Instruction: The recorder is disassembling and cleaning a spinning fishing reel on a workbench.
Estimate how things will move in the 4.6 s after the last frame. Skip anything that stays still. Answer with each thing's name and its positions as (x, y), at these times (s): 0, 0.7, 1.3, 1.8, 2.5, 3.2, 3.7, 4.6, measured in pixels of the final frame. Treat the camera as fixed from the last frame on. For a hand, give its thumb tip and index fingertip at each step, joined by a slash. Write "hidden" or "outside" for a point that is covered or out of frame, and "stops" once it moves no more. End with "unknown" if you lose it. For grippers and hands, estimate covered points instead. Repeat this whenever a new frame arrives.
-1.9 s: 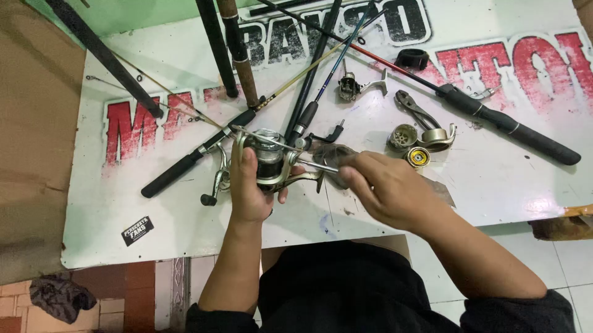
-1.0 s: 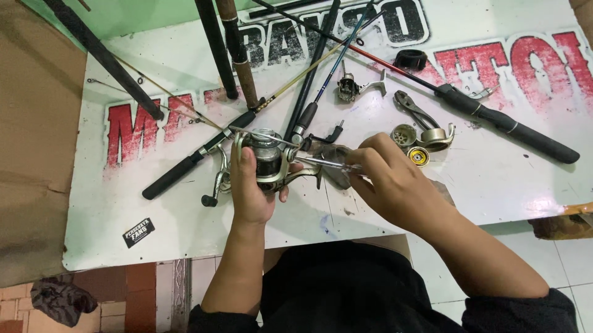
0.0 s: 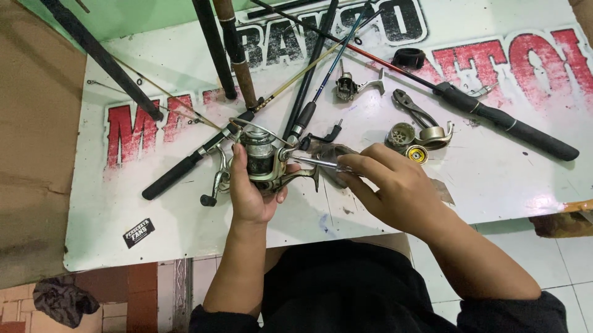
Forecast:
silver spinning reel with crank handle: (262, 161) (272, 166) (274, 176) (273, 178) (270, 180) (250, 159) (254, 163) (251, 157)
left hand: (229, 144)/(268, 152) (243, 141)/(266, 131) (251, 150)/(266, 140) (249, 149)/(266, 141) (246, 147)/(265, 137) (237, 139)/(260, 128) (242, 145)/(254, 121) (262, 148)/(251, 120)
right hand: (346, 172)/(341, 161) (353, 172)/(356, 155) (353, 168)/(363, 161) (347, 167)/(354, 156) (345, 169)/(350, 159) (344, 178)/(336, 169) (341, 175)/(331, 166) (345, 170)/(335, 162)

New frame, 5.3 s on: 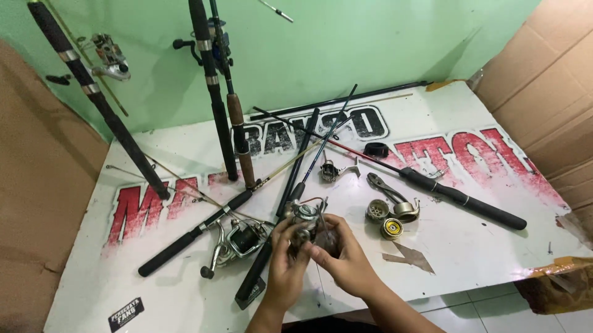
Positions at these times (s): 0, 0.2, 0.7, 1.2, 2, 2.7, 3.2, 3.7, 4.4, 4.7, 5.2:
spinning reel with gold bail, no crank: (309, 231) (317, 230) (317, 223) (294, 212) (263, 217) (260, 219) (262, 219) (262, 219) (264, 221) (260, 221) (265, 223)
metal screwdriver: (335, 225) (340, 221) (354, 215) (320, 211) (318, 239) (319, 240) (317, 237) (318, 234) (321, 236) (320, 234) (323, 238)
left hand: (309, 244)/(308, 227) (321, 251)/(316, 228) (291, 237)/(270, 227) (288, 227)/(285, 207) (246, 214)/(256, 205) (249, 218)/(244, 211) (253, 219)/(244, 216) (255, 217)/(247, 215) (258, 222)/(250, 221) (255, 225)/(247, 218) (258, 228)/(253, 222)
right hand: (311, 249)/(316, 219) (312, 246)/(320, 210) (337, 228)/(329, 211) (305, 227)/(300, 208) (324, 249)/(312, 230) (328, 249)/(313, 239) (318, 242)/(317, 234) (319, 238)/(321, 230) (321, 249)/(320, 231) (329, 246)/(325, 232) (331, 240)/(329, 241)

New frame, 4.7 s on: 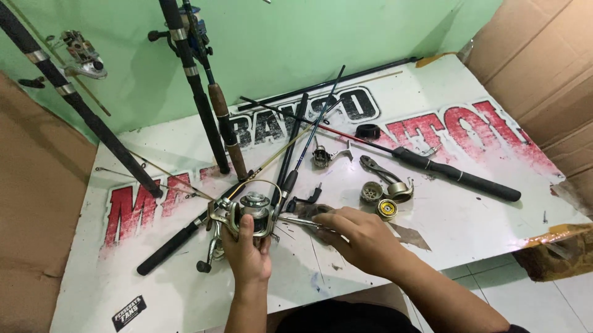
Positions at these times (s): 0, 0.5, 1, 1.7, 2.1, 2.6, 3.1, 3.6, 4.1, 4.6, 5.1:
left hand: (246, 218)/(239, 211) (250, 220)/(246, 215) (222, 205)/(240, 206) (229, 206)/(249, 202) (233, 211)/(238, 207) (231, 212)/(231, 209) (233, 213)/(227, 209) (234, 212)/(228, 209) (236, 213)/(228, 208) (239, 211)/(233, 210) (242, 213)/(234, 210)
right hand: (322, 235)/(317, 221) (323, 229)/(322, 230) (317, 229)/(315, 215) (308, 229)/(304, 221) (314, 228)/(309, 225) (304, 234)/(304, 221) (313, 228)/(314, 219) stops

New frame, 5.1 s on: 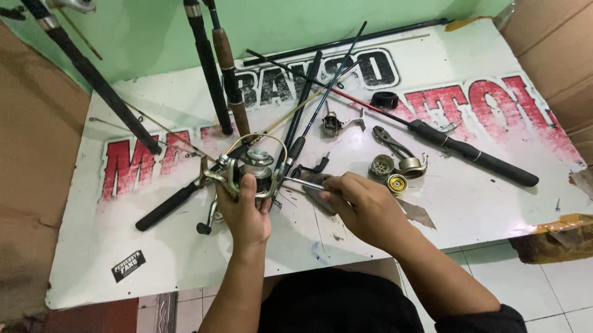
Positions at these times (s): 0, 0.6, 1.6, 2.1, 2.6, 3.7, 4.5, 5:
spinning reel with gold bail, no crank: (255, 171) (256, 170) (301, 165) (283, 158) (288, 161) (288, 161) (295, 169) (293, 171)
metal screwdriver: (319, 187) (324, 184) (351, 153) (344, 198) (347, 167) (343, 177) (363, 178) (365, 180)
left hand: (246, 174)/(237, 170) (234, 170)/(243, 165) (298, 192)/(286, 179) (281, 181)/(273, 173) (285, 186)/(272, 171) (285, 187)/(271, 175) (291, 196)/(281, 180) (293, 201)/(283, 181)
right hand: (325, 191)/(326, 186) (325, 194)/(329, 181) (316, 174)/(321, 154) (316, 205)/(314, 207) (312, 182)/(321, 154) (311, 186)/(316, 164) (333, 184)/(331, 164) (337, 185)/(333, 169)

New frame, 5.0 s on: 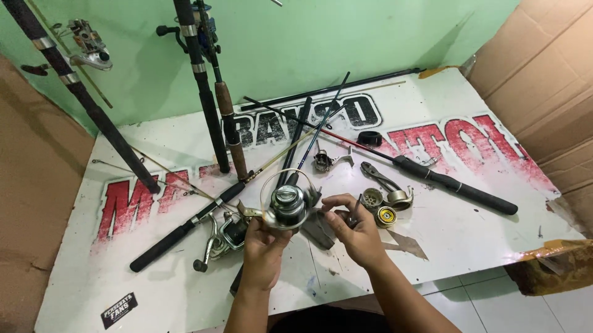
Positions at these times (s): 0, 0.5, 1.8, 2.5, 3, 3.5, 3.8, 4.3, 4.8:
spinning reel with gold bail, no crank: (288, 206) (294, 208) (284, 199) (285, 201) (291, 206) (290, 205) (276, 196) (278, 198) (282, 201)
metal screwdriver: (354, 212) (343, 216) (358, 224) (358, 223) (344, 218) (345, 210) (336, 253) (349, 224) (351, 214)
left hand: (288, 234)/(278, 216) (295, 234)/(285, 213) (286, 227)/(272, 212) (289, 228)/(273, 209) (291, 234)/(276, 216) (292, 231)/(277, 213) (280, 222)/(263, 207) (281, 226)/(265, 208) (286, 229)/(269, 209)
right hand: (328, 217)/(324, 203) (310, 238)/(314, 192) (324, 221)/(320, 216) (325, 219)/(321, 212) (308, 221)/(312, 198) (312, 219)/(312, 196) (301, 258)/(301, 258) (332, 211)/(313, 215) (321, 215)/(317, 197)

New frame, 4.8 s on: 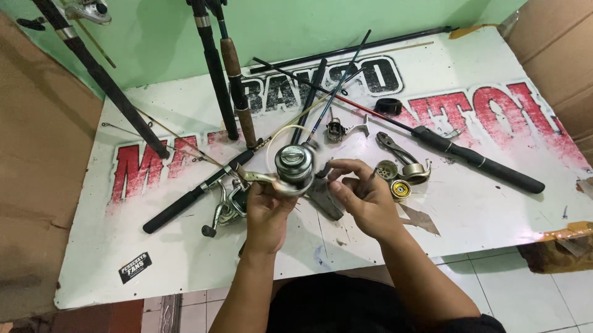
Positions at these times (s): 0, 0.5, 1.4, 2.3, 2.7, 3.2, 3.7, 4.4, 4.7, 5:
spinning reel with gold bail, no crank: (294, 167) (296, 170) (289, 163) (297, 170) (302, 172) (291, 169) (300, 172) (308, 175) stops
metal screwdriver: (367, 184) (365, 182) (363, 205) (368, 182) (364, 183) (369, 207) (385, 195) (390, 198) (384, 198) (372, 198)
left hand: (297, 196)/(280, 176) (298, 198)/(281, 179) (290, 191)/(275, 174) (300, 199)/(283, 180) (305, 200)/(286, 180) (294, 194)/(278, 176) (298, 200)/(284, 186) (304, 203)/(294, 184) stops
right hand: (334, 184)/(331, 164) (329, 185)/(331, 156) (323, 202)/(321, 203) (329, 183)/(333, 156) (325, 183)/(328, 159) (331, 203)/(329, 204) (344, 187)/(340, 182) (352, 194)/(354, 175) (348, 194)/(349, 176) (339, 201)/(344, 166)

